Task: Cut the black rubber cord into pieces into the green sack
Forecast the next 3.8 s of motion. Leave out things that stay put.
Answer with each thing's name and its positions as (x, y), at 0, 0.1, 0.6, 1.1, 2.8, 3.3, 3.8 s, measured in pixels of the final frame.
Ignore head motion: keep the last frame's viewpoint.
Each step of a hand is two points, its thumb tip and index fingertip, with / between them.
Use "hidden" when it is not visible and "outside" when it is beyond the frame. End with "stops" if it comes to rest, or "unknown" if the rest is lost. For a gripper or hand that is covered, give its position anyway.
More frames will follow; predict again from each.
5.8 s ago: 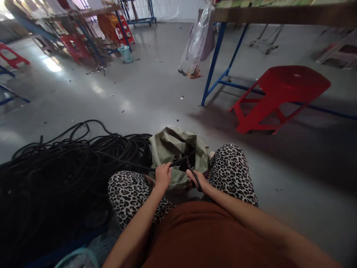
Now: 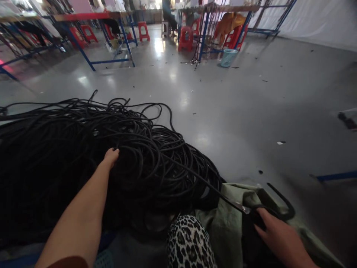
black scissors: (252, 212) (253, 201) (233, 184) (170, 244) hidden hidden hidden
black rubber cord: (215, 190) (214, 181) (211, 155) hidden hidden hidden hidden
thick black rubber cord: hidden (116, 148) (113, 182) outside hidden hidden hidden
right hand: (256, 223)/(254, 216) (255, 209)/(255, 204) (221, 182)/(223, 183) (155, 234)/(163, 231) unknown

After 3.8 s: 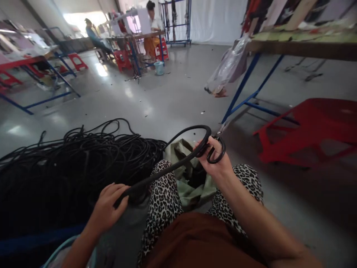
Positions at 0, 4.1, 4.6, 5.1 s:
black scissors: (217, 144) (206, 180) (195, 175) (200, 172)
thick black rubber cord: (165, 172) (153, 169) (148, 182) (140, 183)
left hand: (129, 198)/(129, 190) (112, 186)/(109, 188) (108, 195)/(116, 194) (84, 214)/(87, 214)
right hand: (210, 137)/(208, 142) (200, 175)/(203, 175) (195, 165)/(192, 170) (194, 169)/(195, 166)

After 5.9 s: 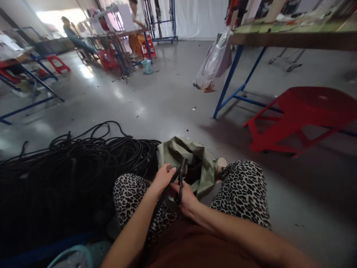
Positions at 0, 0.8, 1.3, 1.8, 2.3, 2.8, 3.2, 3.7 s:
black scissors: (195, 178) (197, 188) (198, 189) (195, 190) stops
thick black rubber cord: (169, 186) (158, 160) (171, 170) (147, 145) (171, 166) (177, 171) (174, 175) (178, 178)
left hand: (175, 169)/(172, 165) (152, 165)/(155, 158) (170, 172)/(169, 165) (145, 148)/(146, 145) (169, 169)/(169, 164) (174, 174)/(175, 171) (174, 177)/(173, 173) (178, 179)/(177, 176)

